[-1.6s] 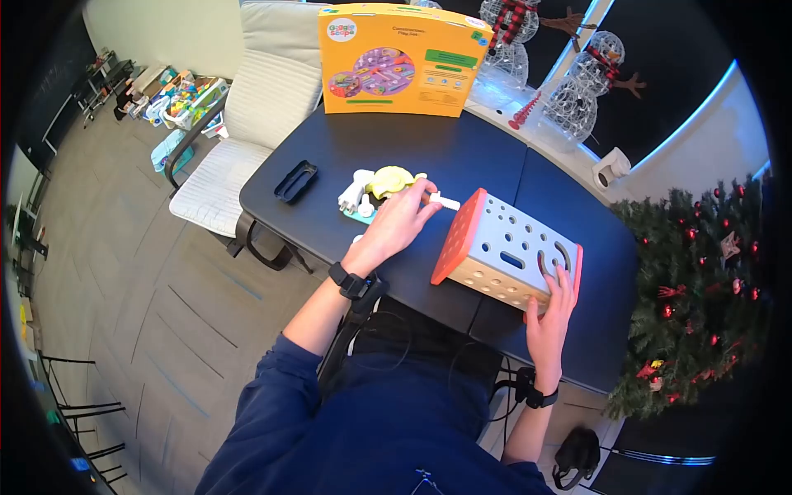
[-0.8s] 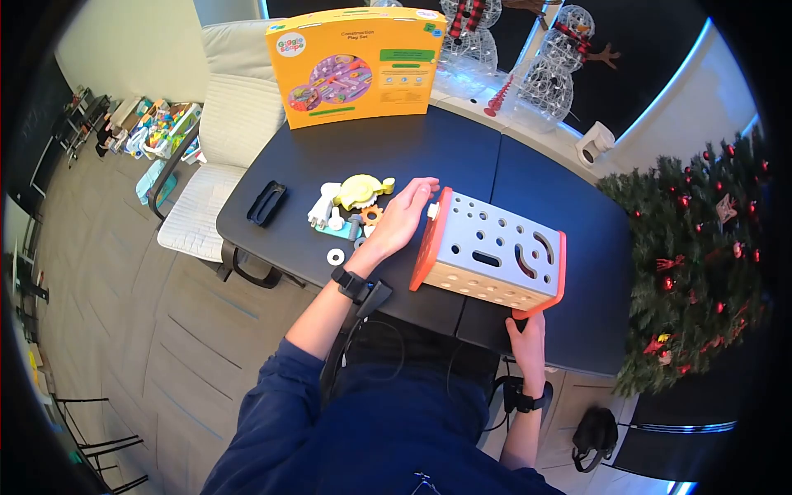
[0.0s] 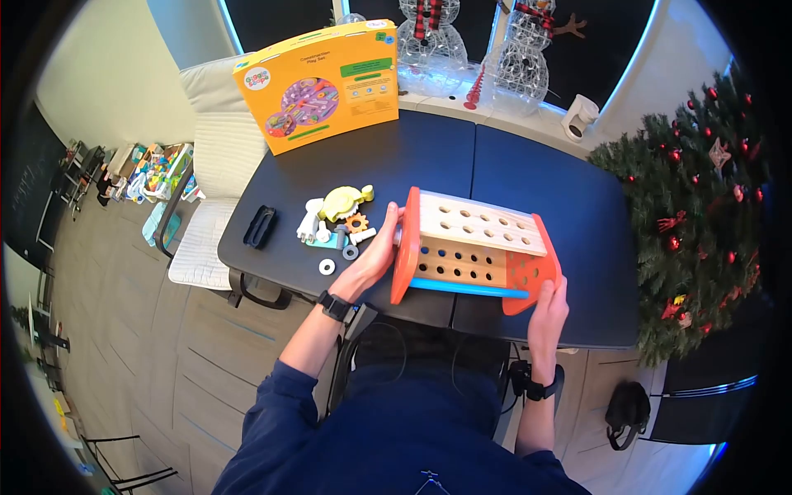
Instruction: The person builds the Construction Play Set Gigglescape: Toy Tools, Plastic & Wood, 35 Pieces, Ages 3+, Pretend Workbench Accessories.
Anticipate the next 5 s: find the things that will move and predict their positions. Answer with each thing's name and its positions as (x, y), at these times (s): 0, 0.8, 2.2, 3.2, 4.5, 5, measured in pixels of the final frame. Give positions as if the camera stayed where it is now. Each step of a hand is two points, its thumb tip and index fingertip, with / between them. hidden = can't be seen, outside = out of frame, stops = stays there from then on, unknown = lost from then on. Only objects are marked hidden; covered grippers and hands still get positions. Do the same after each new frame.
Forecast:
wooden toy toolbox with red ends: (474, 250) (472, 252) (479, 235) (474, 235) (476, 247) (475, 247)
white toy nut: (327, 266) (327, 266) (437, 248) (432, 253) (428, 267) (428, 268)
left hand: (392, 203)/(419, 209) (397, 224)/(418, 227) (442, 263)/(442, 240) (424, 207)/(412, 199) (422, 251)/(409, 203) (423, 251)/(410, 205)
right hand: (550, 280)/(548, 272) (547, 232)/(557, 215) (449, 247)/(444, 245) (434, 258)/(438, 253) (433, 271)/(436, 264) (427, 268)/(430, 261)

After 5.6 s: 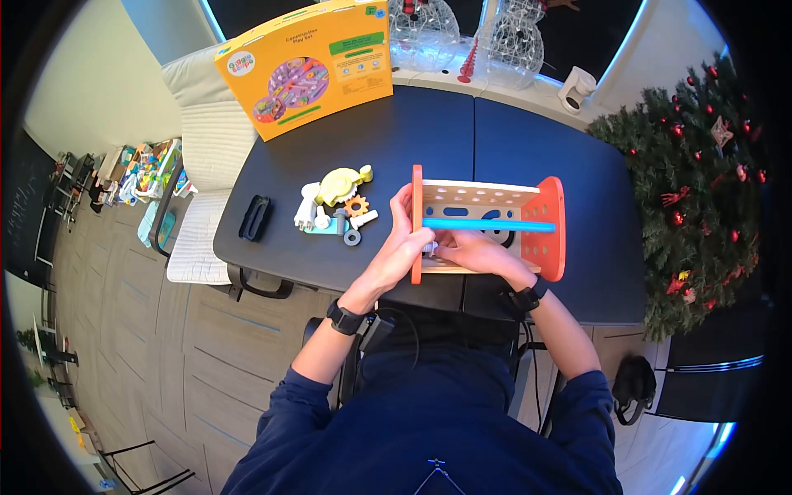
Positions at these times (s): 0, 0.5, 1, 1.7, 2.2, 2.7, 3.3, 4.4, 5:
right hand: (434, 250)/(434, 243) (433, 240)/(433, 234) (432, 243)/(433, 235) (431, 248)/(428, 239) (433, 252)/(429, 242) (432, 250)/(425, 241) (429, 248)/(422, 245) (426, 246)/(420, 243) (424, 248)/(417, 241)

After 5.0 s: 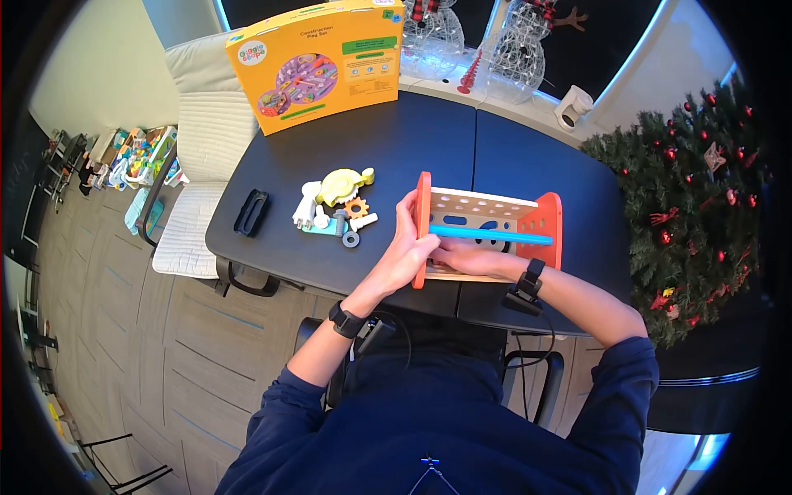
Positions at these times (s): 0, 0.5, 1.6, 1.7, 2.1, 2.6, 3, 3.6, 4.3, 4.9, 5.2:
right hand: (424, 253)/(416, 247) (427, 259)/(417, 245) (421, 257)/(413, 246) (421, 257)/(411, 246) (420, 258)/(409, 245) (422, 254)/(413, 246) (421, 252)/(414, 246) (421, 254)/(411, 242) (419, 259)/(409, 243) (464, 279)/(460, 261) (578, 236)/(566, 235)

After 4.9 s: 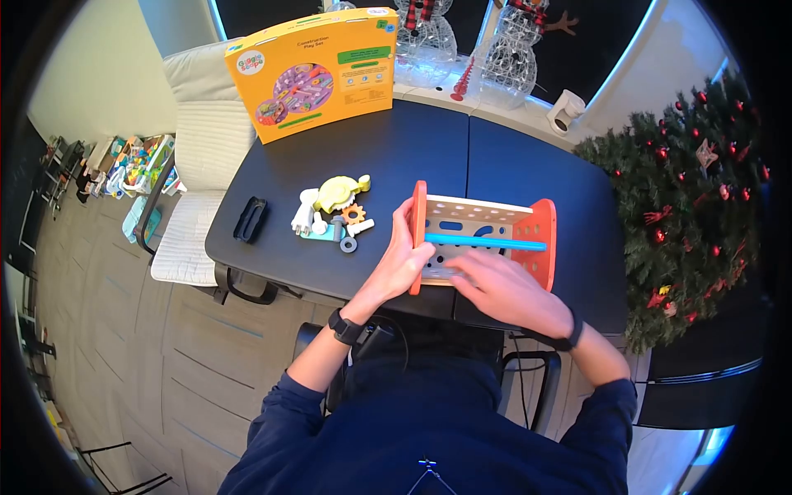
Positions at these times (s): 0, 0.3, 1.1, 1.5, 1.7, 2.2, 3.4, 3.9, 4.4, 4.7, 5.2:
wooden toy toolbox with red ends: (483, 239) (482, 242) (495, 219) (495, 221) (489, 224) stops
orange toy gear: (353, 214) (353, 214) (353, 214) (353, 214) (353, 214) (355, 212) (414, 235) (457, 273) stops
white toy bolt: (360, 226) (360, 226) (360, 226) (360, 226) (360, 226) (366, 225) (404, 253) (445, 282) (456, 283) stops
left hand: (429, 247)/(413, 198) (433, 239)/(414, 198) (427, 244)/(420, 199) (421, 265)/(422, 210) (417, 269)/(419, 219) (360, 232)/(361, 218) (419, 261)/(415, 244) (457, 293)/(455, 271) (472, 289)/(472, 263) (469, 285)/(481, 253) (462, 296)/(483, 249)
right hand: (459, 280)/(455, 262) (571, 235)/(559, 235) (561, 244)/(557, 220) (550, 254)/(553, 246) (543, 258)/(546, 251) (554, 269)/(562, 253) (473, 292)/(455, 273) (477, 273)/(455, 262) (479, 279)/(457, 263) (471, 285)/(455, 266) (469, 283)/(461, 263)

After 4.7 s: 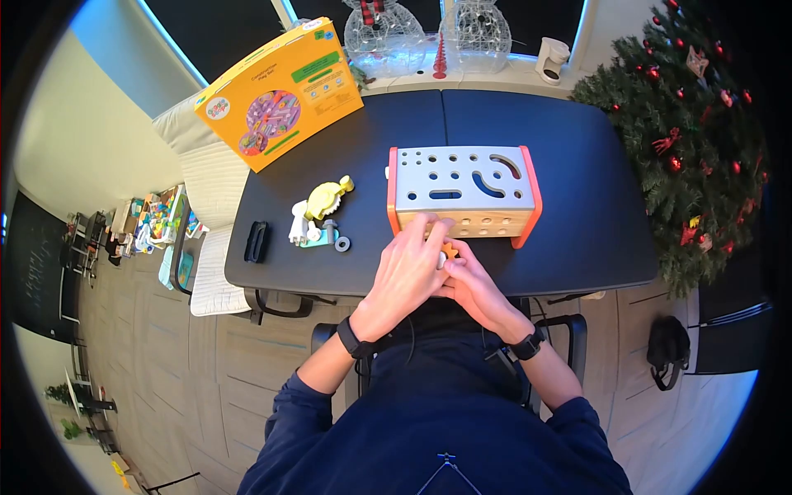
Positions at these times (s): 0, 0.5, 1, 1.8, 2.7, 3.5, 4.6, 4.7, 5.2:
orange toy gear: (449, 251) (448, 249) (445, 246) (447, 237) (445, 229) stops
white toy bolt: (442, 259) (446, 254) (446, 241) (446, 242) (445, 234) stops
gray toy bolt: (329, 231) (329, 231) (329, 231) (329, 231) (329, 231) (329, 231) (329, 231) (329, 231) (362, 238)
left hand: (446, 259)/(447, 223) (441, 271)/(447, 219) (440, 254)/(439, 203) (446, 243)/(433, 199) (448, 238)/(437, 199) (445, 235)/(437, 200) (444, 239)/(430, 200) (443, 232)/(431, 194) (337, 243)/(328, 227)
right hand: (447, 258)/(434, 242) (447, 257)/(438, 238) (444, 257)/(432, 237) (445, 244)/(433, 232) (458, 232)/(441, 222) (459, 232)/(444, 218) (474, 241)/(458, 226) (480, 247)/(464, 233) (446, 282)/(433, 288)

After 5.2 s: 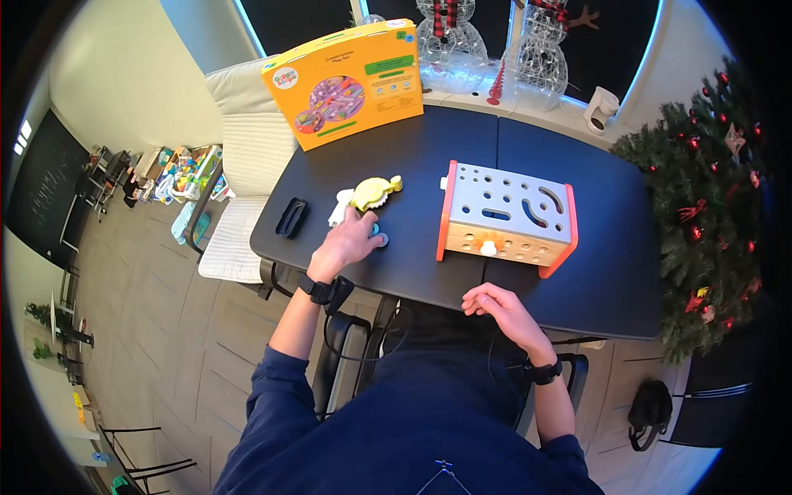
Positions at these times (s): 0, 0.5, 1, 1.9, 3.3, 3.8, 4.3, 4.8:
wooden toy toolbox with red ends: (506, 217) (506, 217) (506, 217) (506, 217) (504, 212) (506, 206) (497, 241) (487, 247)
white toy bolt: (443, 183) (443, 183) (443, 183) (443, 183) (443, 183) (492, 121) (493, 191) (479, 210)
orange toy gear: (489, 243) (489, 243) (489, 243) (489, 243) (489, 243) (529, 195) (544, 226) (527, 236)
white toy bolt: (489, 247) (489, 247) (489, 247) (489, 247) (489, 247) (534, 198) (548, 226) (530, 236)
gray toy bolt: (403, 239) (439, 255) (476, 271) (529, 261) (523, 247) (546, 234) (528, 268) (511, 274)
gray toy nut: (381, 239) (397, 242) (474, 294) (497, 299) (485, 296) (471, 266) (458, 261) (463, 268)
left hand: (377, 238)/(371, 221) (401, 252)/(393, 233) (473, 309)/(473, 290) (496, 306)/(495, 296) (485, 303)/(496, 299) (477, 271)/(482, 266) (463, 266)/(471, 260) (468, 271)/(476, 265)
right hand: (480, 296)/(465, 300) (474, 294)/(460, 298) (495, 274)/(477, 280) (528, 277)/(530, 260) (519, 252)/(539, 225) (541, 232)/(552, 225) (552, 258)/(518, 268) (537, 268)/(509, 285)

